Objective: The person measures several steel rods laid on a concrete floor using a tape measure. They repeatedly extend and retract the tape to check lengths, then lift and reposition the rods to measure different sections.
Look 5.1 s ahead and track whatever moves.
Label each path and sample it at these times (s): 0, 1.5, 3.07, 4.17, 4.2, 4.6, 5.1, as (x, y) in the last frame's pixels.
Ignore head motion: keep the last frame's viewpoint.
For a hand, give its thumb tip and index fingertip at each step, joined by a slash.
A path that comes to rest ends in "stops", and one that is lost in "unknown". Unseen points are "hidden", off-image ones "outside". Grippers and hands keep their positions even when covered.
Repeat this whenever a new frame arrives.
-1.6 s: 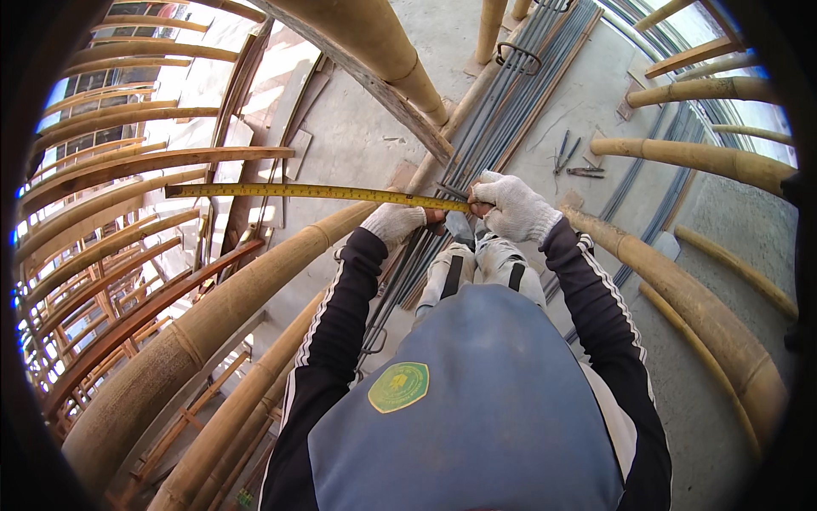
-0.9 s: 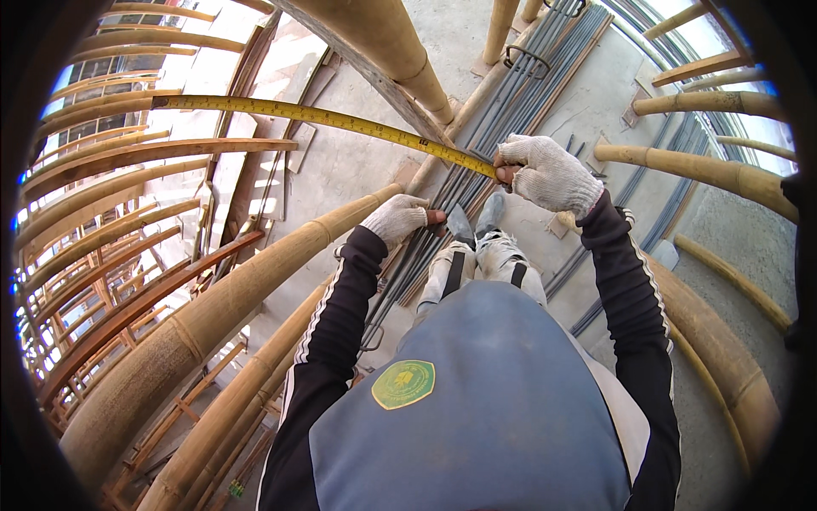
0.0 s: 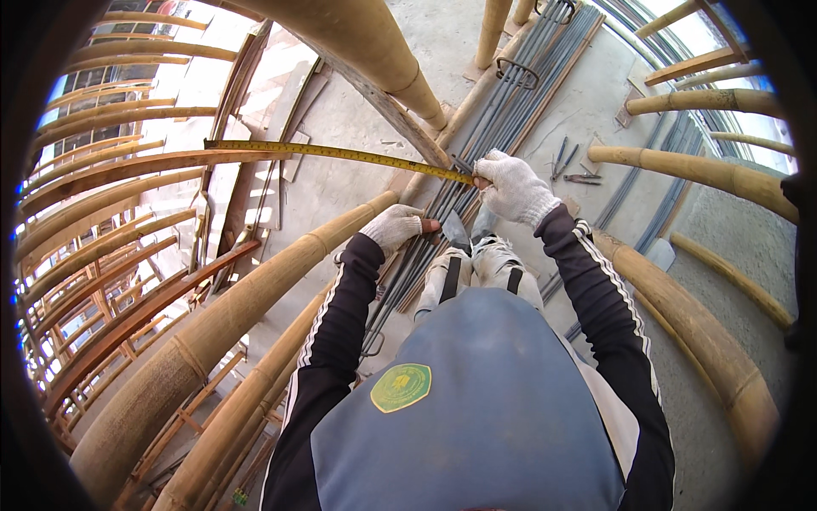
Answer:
orange and black tape measure: (486, 180) (504, 277) (443, 314) (422, 289) (422, 288) (420, 283) (419, 281)
left hand: (437, 226)/(432, 237) (428, 202)/(431, 200) (440, 306)/(440, 299) (398, 306)/(400, 297) stops
right hand: (486, 183)/(484, 180) (502, 277)/(502, 269) (454, 292)/(451, 287) (431, 269)/(426, 267) (431, 268)/(426, 267) (432, 265)/(426, 262) (429, 262)/(424, 262)

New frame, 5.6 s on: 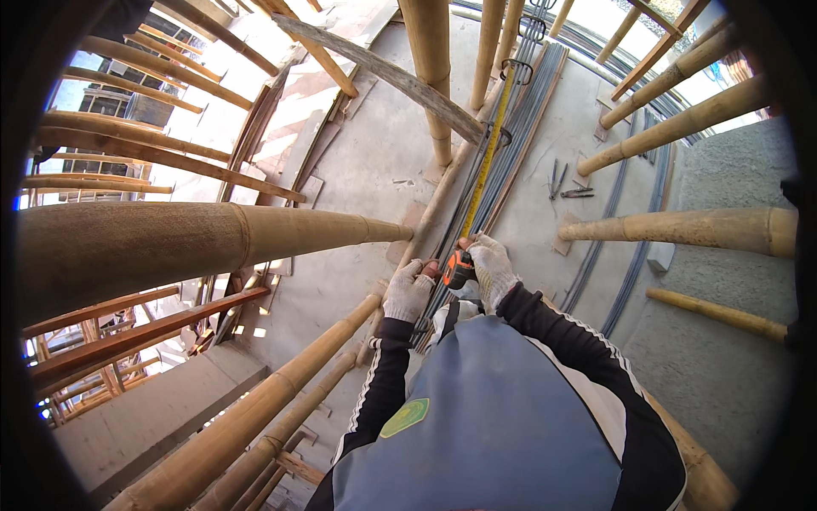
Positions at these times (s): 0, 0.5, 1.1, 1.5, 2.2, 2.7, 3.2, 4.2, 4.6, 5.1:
orange and black tape measure: (458, 268) (478, 286) (481, 316) (448, 345) (451, 355) (457, 346) (482, 332) (478, 343) (473, 353) (453, 347)
rectangular steel stirrup: hidden (408, 325) (434, 282) (415, 326) (423, 305) (458, 230) (470, 220) (453, 224) stops
left hand: (433, 265)/(436, 266) (384, 302)/(383, 298) (442, 280)/(438, 277) (405, 306)/(404, 299) (430, 313)/(408, 295) (464, 242)/(442, 214) (474, 230)/(473, 225) (436, 226)/(440, 219) (428, 230)/(427, 218) (440, 225)/(437, 211)
right hand: (464, 242)/(461, 243) (485, 256)/(481, 259) (481, 287)/(477, 289) (453, 316)/(449, 318) (454, 328)/(447, 331) (461, 319)/(455, 319) (491, 305)/(486, 307) (483, 318)/(478, 318) (475, 327)/(471, 330) (456, 324)/(450, 322)

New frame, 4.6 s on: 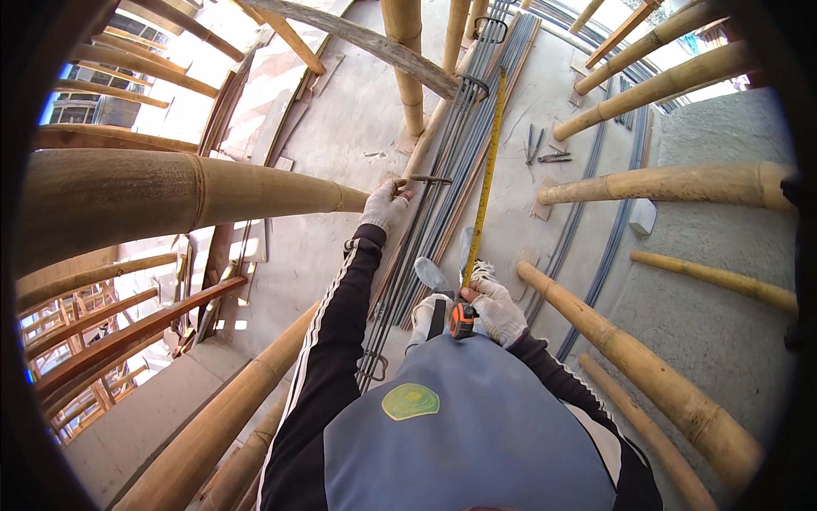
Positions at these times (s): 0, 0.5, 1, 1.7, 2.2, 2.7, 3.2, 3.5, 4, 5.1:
orange and black tape measure: (462, 319) (440, 315) (430, 315) (422, 313) (427, 316) (471, 284) (473, 286) (484, 292) (488, 291) (497, 313)
rectangular steel stirrup: (428, 181) (430, 181) (433, 177) (435, 167) (434, 167) (444, 161) stops
rectangular steel stirrup: (373, 367) (373, 367) (373, 367) (373, 367) (373, 367) (373, 367) (372, 359) (372, 360) (383, 352) (405, 288)
left hand: (404, 194)/(402, 183) (416, 184)/(413, 170) (417, 173)/(421, 164) (420, 168)/(424, 158) (417, 172)/(421, 158) (355, 330)/(346, 319) (374, 358)/(362, 344) (355, 345)/(365, 340) (376, 355)/(379, 346) (398, 294)/(399, 285)
right hand: (462, 291)/(458, 295) (441, 290)/(434, 288) (432, 287)/(426, 286) (424, 284)/(418, 286) (430, 287)/(423, 287) (476, 255)/(471, 256) (479, 256)/(476, 257) (494, 261)/(489, 263) (497, 260)/(492, 261) (502, 285)/(498, 286)

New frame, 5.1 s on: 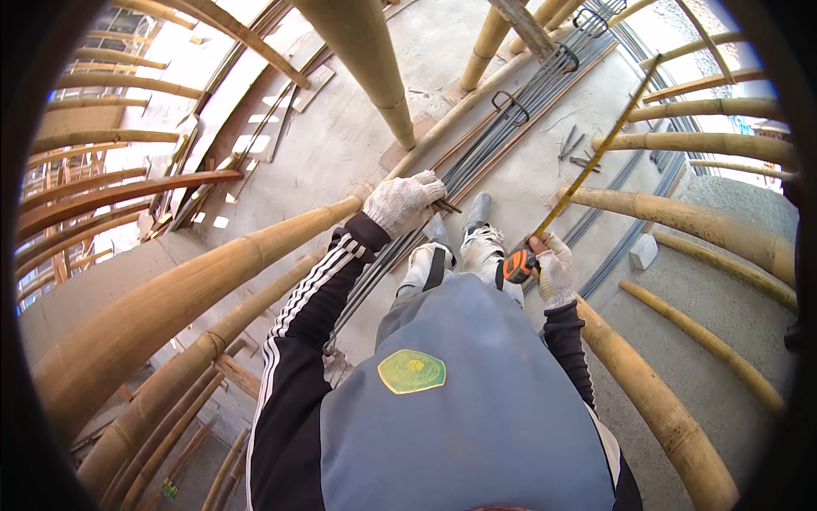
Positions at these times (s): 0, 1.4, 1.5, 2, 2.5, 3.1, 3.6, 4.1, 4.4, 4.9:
orange and black tape measure: (518, 266) (432, 322) (429, 321) (417, 312) (413, 314) (411, 312) (409, 315) (408, 315) (414, 326) (473, 296)
rectangular steel stirrup: (442, 204) (447, 196) (448, 195) (448, 198) (449, 198) (451, 200) (456, 195) stops
left hand: (433, 209)/(438, 199) (435, 190)/(447, 185) (434, 189)/(446, 185) (435, 189)/(445, 183) (435, 189)/(445, 184) (437, 188)/(447, 184) (443, 184)/(452, 180) (446, 185)/(455, 177) (412, 196)/(418, 181) (310, 335)/(321, 324)
right hand: (533, 239)/(528, 239) (439, 297)/(435, 293) (437, 296)/(431, 292) (431, 292)/(424, 284) (426, 293)/(419, 286) (422, 290)/(418, 281) (419, 292)/(416, 286) (419, 292)/(416, 286) (424, 301)/(418, 297) (485, 273)/(481, 271)

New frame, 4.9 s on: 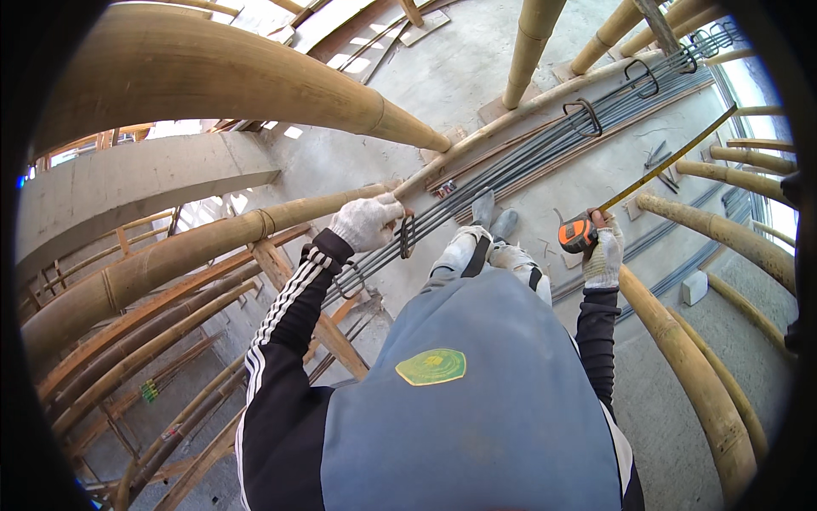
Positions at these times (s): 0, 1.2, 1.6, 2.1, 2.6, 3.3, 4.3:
orange and black tape measure: (577, 234) (451, 306) (436, 298) (424, 297) (427, 294) stops
rectangular steel stirrup: (407, 236) (520, 156) (509, 160) (510, 160) (510, 160) (504, 167) (502, 163)
left hand: (389, 224)/(406, 215) (497, 143)/(508, 140) (486, 147)/(498, 143) (490, 148)/(500, 144) (486, 147)/(499, 144) (481, 154)/(496, 149) (482, 161)/(487, 158)
right hand: (596, 212)/(590, 211) (464, 283)/(459, 280) (447, 276)/(443, 270) (437, 274)/(433, 269) (440, 271)/(435, 267) stops

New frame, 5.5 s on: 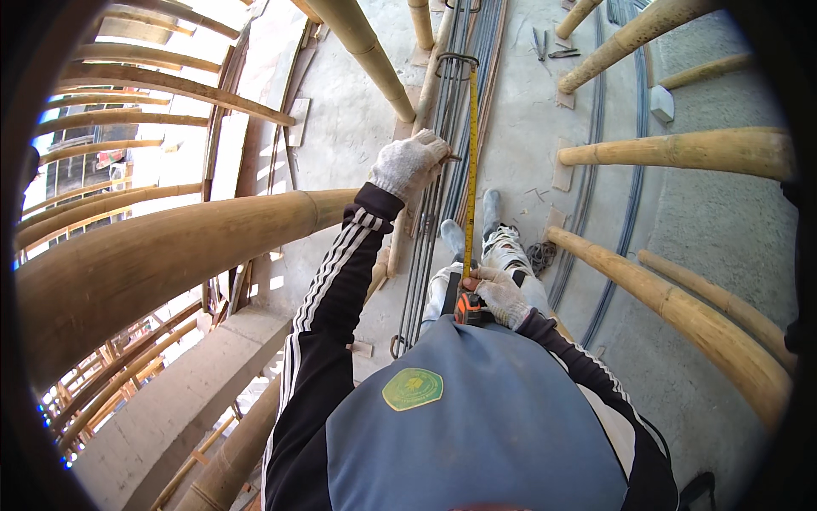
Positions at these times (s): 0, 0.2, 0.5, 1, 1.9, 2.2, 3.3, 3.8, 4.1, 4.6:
orange and black tape measure: (471, 308) (471, 308) (472, 309) (468, 309) (464, 309) (463, 309) (518, 154) (513, 160) (515, 189) (529, 247)
left hand: (443, 161)/(443, 151) (456, 171)/(458, 160) (435, 164)/(440, 149) (420, 162)/(432, 152) (417, 168)/(432, 157) (422, 166)/(431, 158) (371, 355)/(371, 354) (399, 353)/(397, 355) (398, 350)/(395, 351) (407, 362)/(395, 343)
right hand: (463, 280)/(458, 279) (464, 281)/(459, 281) (465, 281)/(460, 282) (460, 281)/(455, 284) (457, 281)/(452, 283) (457, 279)/(451, 282) (512, 122)/(505, 126) (504, 126)/(498, 128) (508, 157)/(503, 160) (521, 216)/(517, 219)

